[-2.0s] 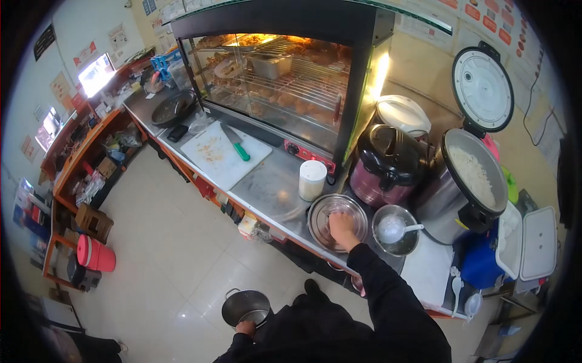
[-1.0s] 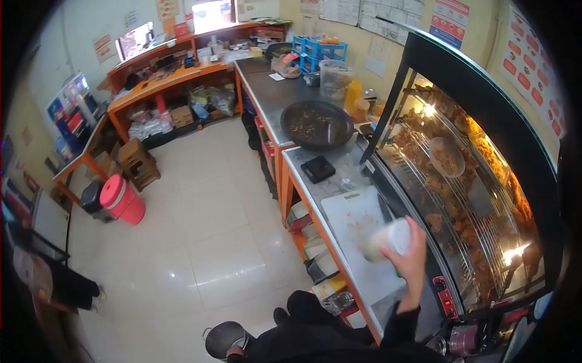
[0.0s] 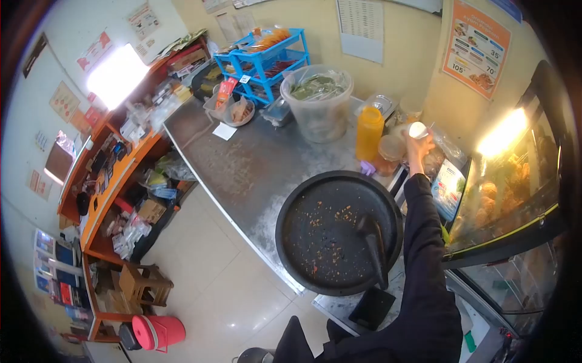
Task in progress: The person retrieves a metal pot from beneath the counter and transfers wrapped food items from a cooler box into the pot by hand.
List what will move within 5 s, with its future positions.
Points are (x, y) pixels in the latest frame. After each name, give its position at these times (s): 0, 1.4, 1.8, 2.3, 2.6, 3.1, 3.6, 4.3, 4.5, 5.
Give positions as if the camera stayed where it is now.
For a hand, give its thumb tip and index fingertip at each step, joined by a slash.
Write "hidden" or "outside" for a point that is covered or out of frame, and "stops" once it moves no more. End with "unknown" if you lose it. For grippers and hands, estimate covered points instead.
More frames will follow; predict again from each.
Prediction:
right hand: (405, 131)/(431, 129) outside unknown

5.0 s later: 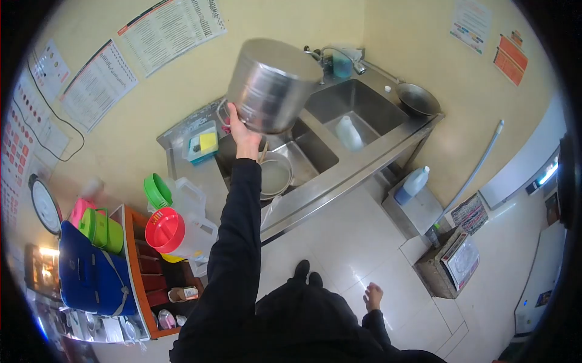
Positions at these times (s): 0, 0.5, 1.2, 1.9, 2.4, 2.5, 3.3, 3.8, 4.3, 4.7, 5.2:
steel pot with two handles: (271, 86) (268, 80) (287, 98) (296, 206) outside outside outside (84, 337) (73, 331) stops
left hand: (229, 106)/(243, 100) (261, 108)/(249, 96) (255, 107)/(260, 106) (265, 268)/(269, 255) outside outside outside (78, 349)/(82, 349) (67, 335)/(70, 331) (75, 337)/(78, 340) (75, 337)/(78, 340)
right hand: (370, 284)/(369, 283) (352, 232)/(351, 228) (355, 253)/(353, 249) (321, 256)/(330, 237) outside outside (85, 322)/(86, 323) (86, 289)/(91, 281) (102, 275)/(114, 276) (108, 265)/(117, 267) (96, 266)/(105, 272)

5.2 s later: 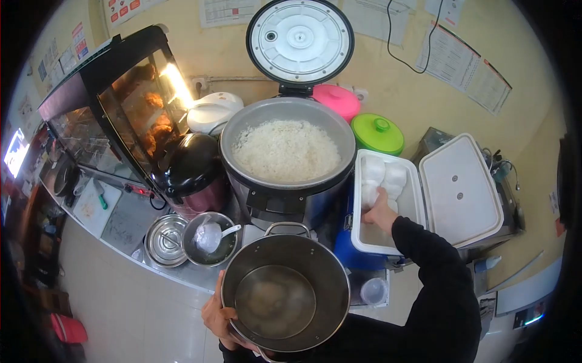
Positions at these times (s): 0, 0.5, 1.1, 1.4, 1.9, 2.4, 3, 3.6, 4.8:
steel pot with two handles: (285, 292) (278, 294) (239, 303) (210, 303) (208, 295) (206, 297) (213, 293) (217, 290) (218, 291)
pair of white wrapped food packets: (373, 197) (372, 196) (382, 196) (398, 203) (203, 293) (222, 288) (226, 286) (232, 282) (229, 281)
left hand: (241, 306)/(232, 310) (243, 313)/(226, 316) (206, 332)/(197, 324) (213, 339)/(180, 325) (210, 329)/(184, 324) (190, 319)/(182, 325) (215, 325)/(185, 324) (223, 332)/(184, 318) (226, 330)/(187, 320)
right hand: (377, 185)/(361, 197) (374, 185)/(357, 192) (390, 184)/(385, 182) (415, 200)/(398, 186) (206, 305)/(197, 276) (234, 289)/(211, 276) (233, 299)/(217, 291) (323, 235)/(317, 226) (388, 157)/(378, 163)

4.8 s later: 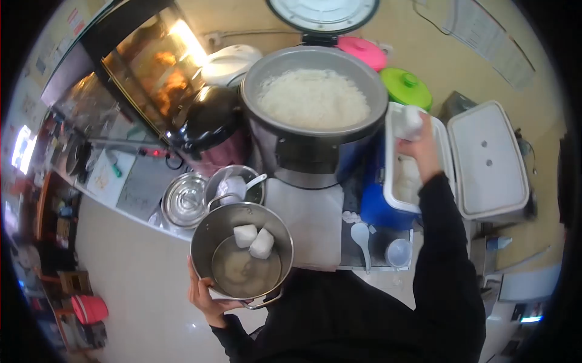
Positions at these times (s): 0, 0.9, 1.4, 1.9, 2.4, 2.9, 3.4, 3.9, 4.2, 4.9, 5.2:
pair of white wrapped food packets: (254, 240) (229, 239) (228, 235) (249, 230) (257, 232) (257, 235) stops
pair of white wrapped food packets: (408, 123) (254, 266) (257, 268) (266, 264) (276, 259) (275, 261) stops
left hand: (250, 294)/(209, 286) (243, 290)/(207, 289) (243, 290)/(208, 289) (254, 301)/(218, 289) stops
right hand: (420, 112)/(409, 117) (266, 282)/(252, 249) (265, 280)/(236, 260) (253, 266)/(246, 251) (413, 125)/(417, 124) (424, 118)/(415, 128) (431, 121)/(420, 133) (433, 124)/(425, 124) (439, 125)/(429, 128) (423, 119)/(416, 130) (434, 123)/(422, 127)

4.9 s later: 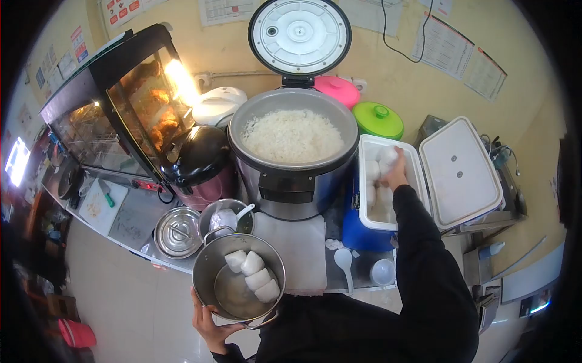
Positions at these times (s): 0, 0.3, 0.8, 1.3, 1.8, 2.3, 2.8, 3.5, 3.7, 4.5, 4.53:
pair of white wrapped food packets: (244, 262) (244, 262) (236, 261) (232, 263) (239, 260) (246, 258) (245, 256) (237, 258) stops
pair of white wrapped food packets: (263, 286) (262, 285) (254, 284) (254, 294) (260, 287) (266, 281) (265, 279) (252, 276) stops
three white wrapped food packets: (388, 159) (393, 159) (370, 195) (222, 292) (229, 282) (236, 279) (234, 278) (226, 277) stops
white wrapped food packet: hidden hidden hidden hidden hidden (381, 171) (378, 174) (243, 307) (247, 308) stops
right hand: (395, 146)/(390, 157) (404, 148)/(395, 153) (423, 189)/(390, 172) (243, 306)/(216, 290) (247, 303)/(218, 287) (379, 162)/(375, 162) (371, 172)/(377, 164) (252, 312)/(229, 309) (256, 312)/(230, 310) (256, 308)/(247, 312) (256, 309)/(247, 313)

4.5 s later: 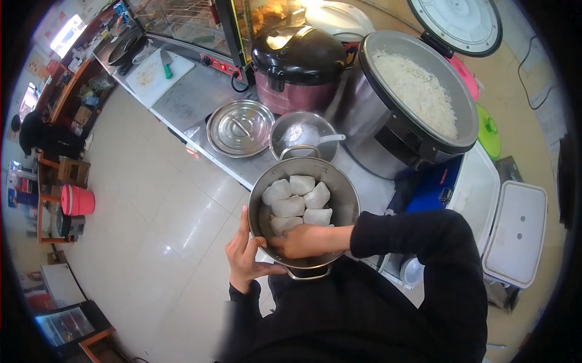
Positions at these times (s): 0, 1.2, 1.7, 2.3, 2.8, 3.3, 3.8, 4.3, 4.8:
pair of white wrapped food packets: (309, 191) (323, 190) (314, 188) (308, 186) (309, 191) (311, 191) (312, 191) (319, 189) (320, 189)
pair of white wrapped food packets: (317, 220) (329, 225) (323, 223) (317, 235) (319, 222) (321, 219) (321, 227) (328, 224) (329, 224)
three white wrapped food packets: (286, 207) (302, 206) (292, 204) (277, 207) (281, 194) (286, 199) (289, 208) (298, 206) (299, 206)
white wrapped food packet: (286, 244) (304, 243) (293, 241) (287, 244) (288, 248) (292, 249) (293, 245) (301, 243) (302, 244)
white wrapped food packet: hidden (455, 193) (483, 220) (298, 214) (266, 215) (265, 225) (267, 222) (273, 221) (274, 222)
right hand: (295, 250)/(282, 249) (452, 204)/(457, 185) (479, 229)/(476, 186) (296, 230)/(290, 202) (264, 230)/(269, 198) (270, 234)/(261, 213) (424, 225)/(410, 222) (435, 232)/(440, 210) (438, 224)/(439, 205)

